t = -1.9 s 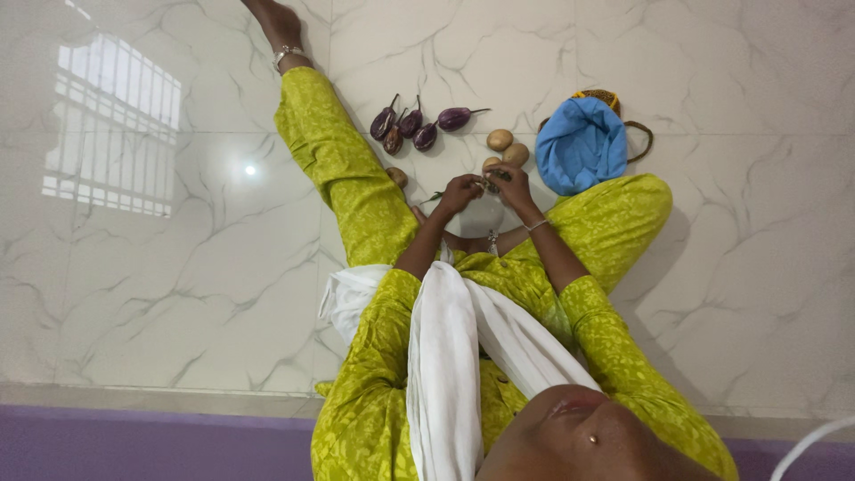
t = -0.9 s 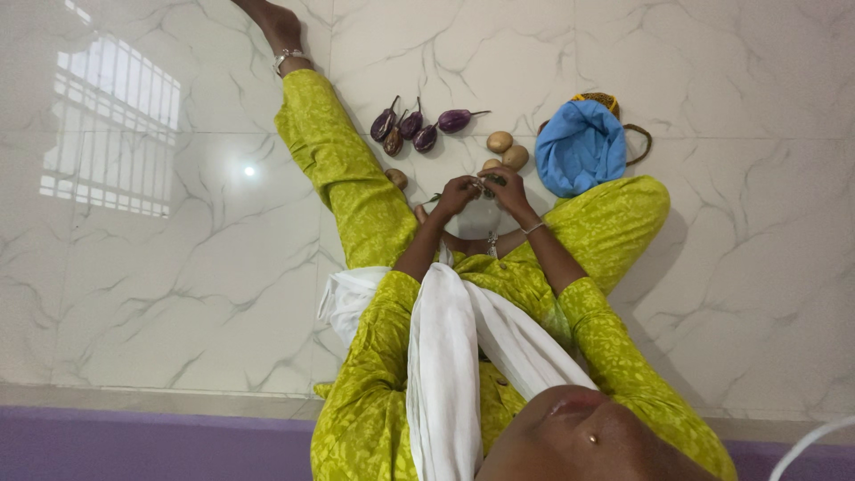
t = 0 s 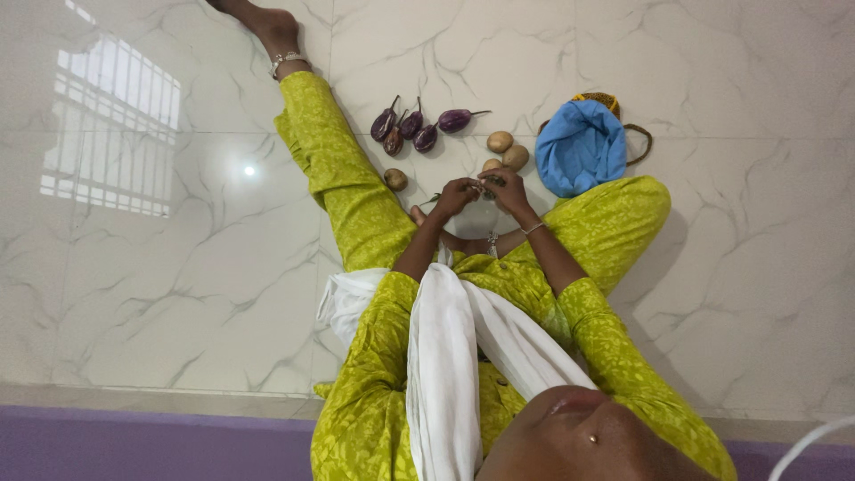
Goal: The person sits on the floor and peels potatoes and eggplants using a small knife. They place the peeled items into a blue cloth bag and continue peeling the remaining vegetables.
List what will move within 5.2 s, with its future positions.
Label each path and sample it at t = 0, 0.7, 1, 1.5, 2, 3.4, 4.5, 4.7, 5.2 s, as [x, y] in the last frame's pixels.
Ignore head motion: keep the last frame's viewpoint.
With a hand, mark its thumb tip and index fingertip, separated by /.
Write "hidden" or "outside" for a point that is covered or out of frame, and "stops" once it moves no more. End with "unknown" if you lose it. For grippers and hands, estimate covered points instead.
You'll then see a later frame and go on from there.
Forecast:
woven bag with blue cloth lining: [581, 144] [581, 144] [581, 144] [581, 144] [584, 143] [554, 125] stops
small green checked pouch: [488, 190] [490, 189] [495, 180] [485, 220] [479, 200] stops
single green chili: hidden hidden [481, 183] [470, 172] stops
left hand: [481, 188]/[485, 183] [482, 190]/[484, 184] [484, 187]/[486, 178] [470, 180]/[468, 174] [471, 179]/[468, 172] [467, 181]/[467, 176] [467, 177]/[467, 168] stops
right hand: [481, 182]/[480, 174] [483, 183]/[481, 175] [492, 172]/[493, 166] [473, 215]/[477, 211] [520, 157]/[526, 149] [473, 176]/[486, 133] [470, 174]/[478, 144] stops

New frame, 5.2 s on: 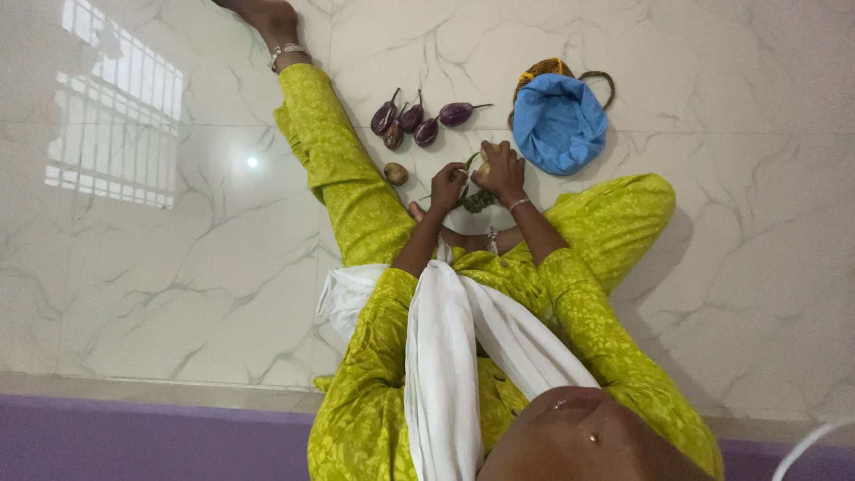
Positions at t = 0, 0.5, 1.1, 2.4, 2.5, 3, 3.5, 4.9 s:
woven bag with blue cloth lining: [560, 119] [560, 119] [560, 119] [545, 144] [548, 141] [536, 149] stops
three brown potatoes: [493, 159] [537, 141] [590, 149] [543, 144] [543, 138] [533, 144] stops
small green checked pouch: [478, 200] [478, 200] [478, 200] [478, 200] [478, 200] [478, 200] [479, 196] [524, 172]
single green chili: [470, 160] [454, 158] hidden hidden hidden [469, 146] [429, 150] [441, 150]
bunch of green chilies: [461, 198] [461, 198] [461, 198] [461, 198] [461, 198] [461, 198] [435, 195] hidden
left hand: [467, 170]/[467, 162] [451, 160]/[457, 155] [509, 123]/[513, 120] [509, 157]/[516, 155] [508, 155]/[513, 152] [466, 151]/[474, 149] [423, 149]/[428, 146] [439, 155]/[446, 151]
right hand: [475, 174]/[483, 143] [531, 126]/[544, 109] [628, 140]/[599, 132] [545, 116]/[556, 113] [544, 120]/[564, 109] [494, 162]/[495, 152] [440, 209]/[435, 189] [536, 129]/[534, 138]

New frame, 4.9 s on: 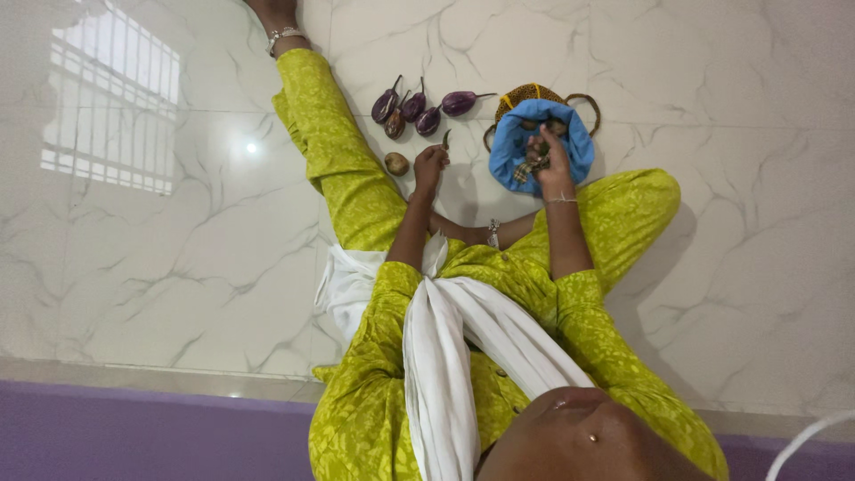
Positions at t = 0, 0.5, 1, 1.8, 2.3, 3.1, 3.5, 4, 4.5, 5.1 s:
single brown potato: [395, 163] [395, 163] [395, 163] [394, 162] hidden hidden hidden [390, 124] hidden hidden
small green checked pouch: [532, 163] [539, 167] [543, 165] [543, 168] [545, 168] [543, 183] [512, 191] [474, 199] [463, 214] [464, 215]
single green chili: [446, 139] [512, 151] hidden hidden hidden hidden hidden hidden hidden hidden
left hand: [444, 144]/[451, 141] [513, 152]/[514, 144] [513, 155]/[511, 137] [414, 158]/[405, 139] [409, 139]/[408, 135] [410, 138]/[410, 135] [411, 139]/[411, 134] [397, 118]/[363, 111] [411, 97]/[389, 78] [433, 128]/[409, 93]
right hand: [544, 120]/[541, 129] [544, 133]/[570, 114] [550, 134]/[579, 103] [557, 125]/[570, 114] [564, 121]/[558, 120] [555, 132]/[552, 111] [551, 137]/[560, 112] [459, 184]/[457, 173] [457, 199]/[453, 186] [456, 201]/[454, 189]

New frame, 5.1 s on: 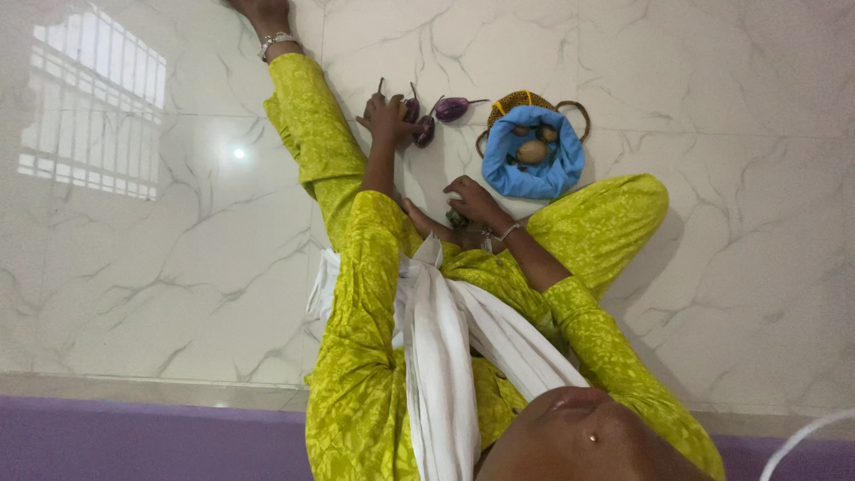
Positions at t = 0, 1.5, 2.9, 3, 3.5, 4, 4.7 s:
single brown potato: hidden [425, 122] [414, 131] [414, 136] [446, 144] [509, 151] hidden
bunch of four small eggplants: [405, 122] [406, 118] [408, 120] [409, 123] [467, 142] [528, 158] [532, 165]
small green checked pouch: [457, 218] [457, 213] [514, 203] stops
left hand: [426, 131]/[401, 97] [442, 140]/[423, 102] [433, 144]/[419, 116] [433, 148]/[419, 120] [469, 153]/[468, 135] [528, 162]/[533, 144] [535, 192]/[538, 160]
right hand: [449, 204]/[446, 192] [450, 203]/[447, 193] [565, 143]/[567, 121] [569, 139]/[575, 118] [586, 127]/[594, 113] [584, 131]/[593, 116] [595, 126]/[605, 119]

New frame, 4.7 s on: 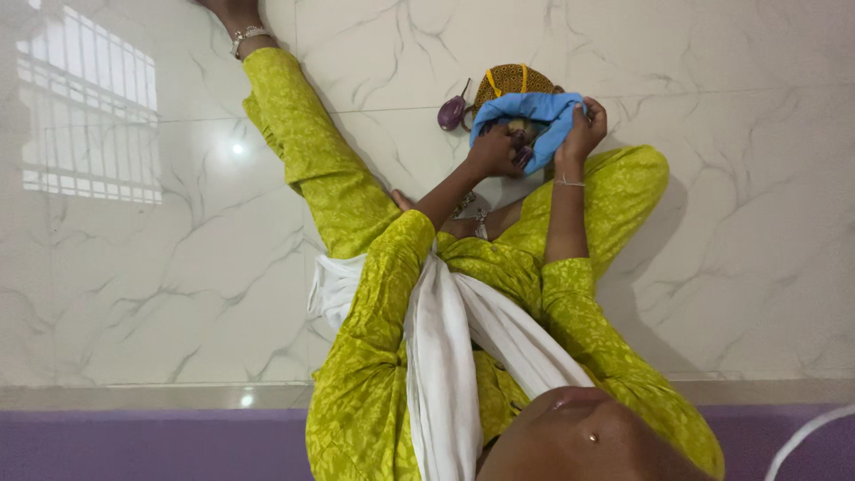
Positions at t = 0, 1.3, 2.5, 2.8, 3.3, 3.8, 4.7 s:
woven bag with blue cloth lining: [526, 120] [496, 113] [495, 104] [486, 89] [513, 82] [548, 93] [497, 131]
bunch of four small eggplants: [516, 147] [486, 110] [491, 106] [472, 93] [527, 114] stops
left hand: [521, 174]/[522, 141] [517, 105]/[513, 77] [494, 121]/[495, 102] [516, 87]/[512, 77] [522, 155]/[515, 149] [473, 288]/[468, 263] [479, 265]/[469, 239]
right hand: [577, 101]/[587, 93] [527, 118]/[536, 113] [527, 96]/[535, 88] [515, 88]/[519, 79] [567, 71]/[569, 65] [524, 94]/[532, 77] [444, 141]/[434, 115]

